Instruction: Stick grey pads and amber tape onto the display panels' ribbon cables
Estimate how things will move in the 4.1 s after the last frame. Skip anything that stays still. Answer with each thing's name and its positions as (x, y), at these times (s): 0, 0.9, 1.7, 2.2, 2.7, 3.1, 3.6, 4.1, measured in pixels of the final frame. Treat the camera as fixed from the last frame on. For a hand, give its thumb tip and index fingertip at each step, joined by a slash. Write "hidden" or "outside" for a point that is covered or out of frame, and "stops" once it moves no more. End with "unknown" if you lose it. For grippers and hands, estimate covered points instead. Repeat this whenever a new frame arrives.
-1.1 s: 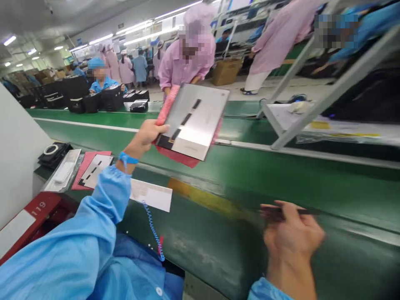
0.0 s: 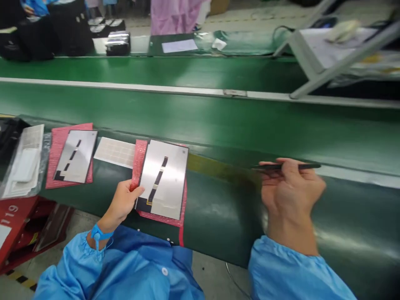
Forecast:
display panel on pink bubble wrap: (162, 180) (177, 174) stops
left hand: (148, 186)/(146, 190) (270, 185)/(264, 180) (269, 183)/(263, 173) (266, 182)/(262, 174) (268, 182)/(262, 174) (266, 182)/(267, 175) (265, 181)/(273, 178) (264, 180)/(273, 178)

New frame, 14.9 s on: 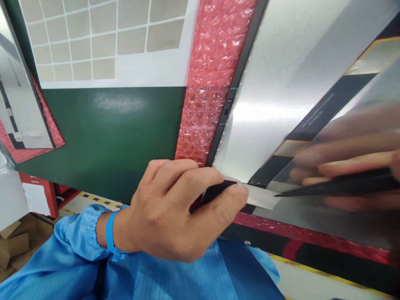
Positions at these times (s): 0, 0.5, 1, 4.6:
small grey pad: (261, 197) (258, 195) (231, 188) hidden
left hand: (223, 197)/(243, 190) (219, 200)/(238, 187) (261, 253)/(260, 186) unknown

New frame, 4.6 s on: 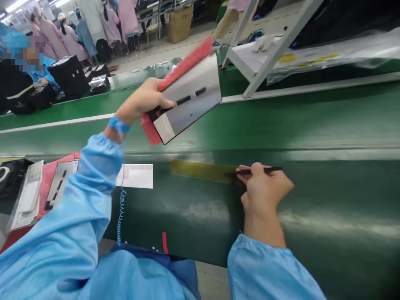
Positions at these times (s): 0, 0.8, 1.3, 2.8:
black tweezers: (258, 171) (269, 162) (278, 165) (278, 166)
right hand: (251, 161)/(249, 164) (264, 159)/(267, 159) (269, 162)/(275, 165) (270, 160)/(274, 165)

